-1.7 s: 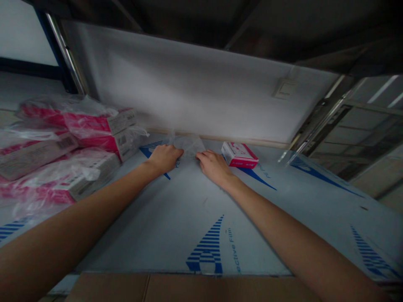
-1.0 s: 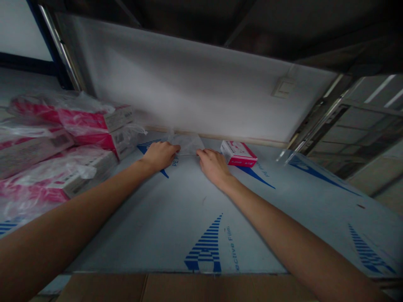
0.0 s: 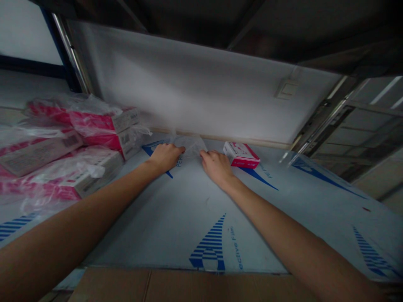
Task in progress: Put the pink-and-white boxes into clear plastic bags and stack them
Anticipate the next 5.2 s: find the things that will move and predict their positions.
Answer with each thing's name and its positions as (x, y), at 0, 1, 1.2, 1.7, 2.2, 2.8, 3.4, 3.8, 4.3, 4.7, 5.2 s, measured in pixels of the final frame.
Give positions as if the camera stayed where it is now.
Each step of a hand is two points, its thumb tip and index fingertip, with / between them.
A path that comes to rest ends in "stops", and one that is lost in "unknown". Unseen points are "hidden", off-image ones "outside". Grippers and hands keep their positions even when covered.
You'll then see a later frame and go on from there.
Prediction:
clear plastic bag: (189, 146) (189, 145) (189, 146) (190, 145) (190, 145) (189, 145) (196, 146) (195, 146) (198, 146) (198, 149) (200, 150)
left hand: (179, 153)/(182, 153) (179, 155)/(183, 154) (177, 155)/(182, 154) (181, 152)/(180, 153) (179, 154)/(181, 154) (178, 155)/(181, 155) (177, 147)/(184, 146) (180, 150)/(186, 147) (182, 155)/(200, 152) (183, 151)/(187, 150) (192, 156)/(185, 157)
right hand: (206, 159)/(202, 157) (206, 160)/(202, 158) (206, 160)/(202, 158) (208, 159)/(203, 156) (209, 159)/(203, 156) (205, 159)/(202, 157) (217, 152)/(209, 149) (213, 157)/(207, 158) (217, 157)/(210, 144) (219, 157)/(213, 155) (216, 155)/(214, 153)

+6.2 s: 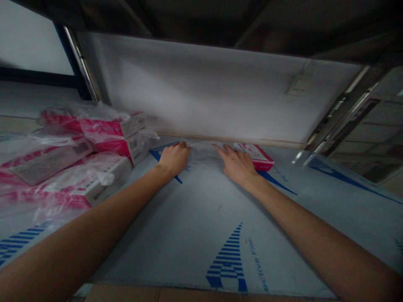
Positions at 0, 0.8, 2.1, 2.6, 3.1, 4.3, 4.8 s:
clear plastic bag: (203, 154) (196, 155) (205, 159) (205, 161) (206, 156) (217, 182) (214, 182)
left hand: (183, 154)/(187, 154) (175, 155)/(184, 151) (184, 158)/(192, 157) (188, 160)/(191, 162) (182, 157)/(193, 149) (192, 184)/(199, 161) (199, 193)/(203, 170)
right hand: (228, 161)/(215, 146) (220, 160)/(210, 151) (224, 165)/(219, 164) (225, 165)/(218, 161) (232, 161)/(221, 151) (250, 201)/(237, 181) (232, 191)/(222, 166)

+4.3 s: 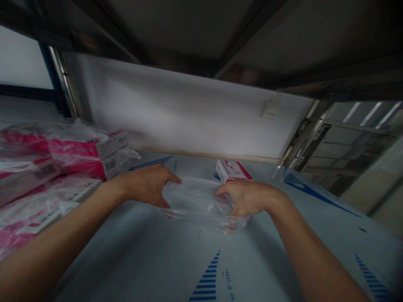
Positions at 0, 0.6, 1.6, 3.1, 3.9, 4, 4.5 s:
clear plastic bag: (198, 204) (196, 202) (209, 196) (196, 201) (196, 201) (196, 201) (195, 195)
pink-and-white box: (234, 172) (234, 172) (231, 166) (202, 156) (201, 190) (201, 193) (198, 201)
left hand: (171, 208)/(181, 182) (179, 217)/(185, 191) (204, 198)/(207, 185) (186, 166)/(181, 150) (191, 173)/(194, 174) (191, 176)/(193, 178) (185, 180)/(182, 181)
right hand: (229, 225)/(218, 201) (214, 213)/(205, 186) (228, 169)/(234, 155) (215, 168)/(222, 141) (213, 181)/(206, 172) (212, 184)/(205, 175) (214, 184)/(206, 171)

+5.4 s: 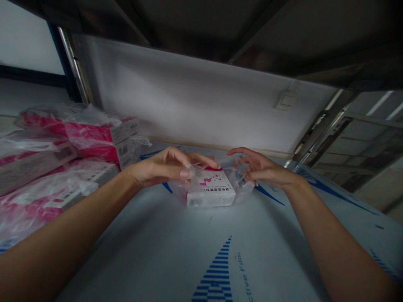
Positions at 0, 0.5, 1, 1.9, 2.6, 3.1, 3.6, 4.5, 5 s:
clear plastic bag: (213, 181) (213, 171) (208, 169) (211, 186) (218, 179) (221, 187) (218, 186) (210, 170) (208, 181)
left hand: (197, 176)/(191, 179) (187, 145)/(187, 156) (191, 145)/(192, 130) (211, 200)/(209, 181) (214, 175)/(208, 178) (220, 188)/(216, 191) (225, 188)/(215, 195) (193, 140)/(200, 128) (212, 157)/(205, 179)
right hand: (246, 179)/(229, 154) (257, 144)/(256, 133) (236, 150)/(235, 143) (215, 179)/(213, 180) (222, 172)/(219, 173) (218, 191)/(205, 168) (214, 191)/(200, 159) (245, 134)/(246, 133) (211, 160)/(209, 149)

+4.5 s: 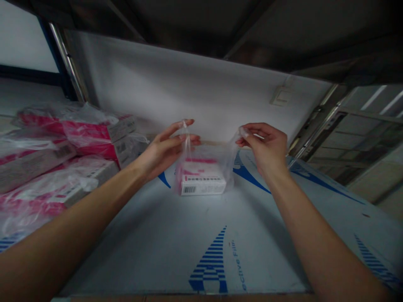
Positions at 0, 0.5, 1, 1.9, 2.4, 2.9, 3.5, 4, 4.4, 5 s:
clear plastic bag: (205, 165) (203, 176) (200, 177) (206, 179) (204, 180) (206, 181) (215, 178) (217, 173) (215, 180) (202, 178)
pink-and-white box: (203, 177) (203, 177) (203, 177) (203, 177) (203, 177) (203, 177) (203, 177) (216, 176) (213, 183) (201, 180)
left hand: (188, 137)/(195, 125) (207, 152)/(200, 174) (206, 151)/(204, 153) (206, 169)/(211, 168) (199, 164)/(202, 164) (205, 167)/(209, 165) (213, 181)/(212, 182) (212, 194)/(210, 198) (208, 186)/(196, 183) (175, 167)/(185, 147)
right hand: (238, 130)/(240, 129) (205, 155)/(204, 146) (200, 160)/(203, 161) (206, 155)/(204, 145) (206, 168)/(199, 156) (207, 159)/(201, 152) (213, 154)/(215, 150) (219, 156)/(217, 155) (214, 167)/(209, 162) (220, 199)/(204, 156)

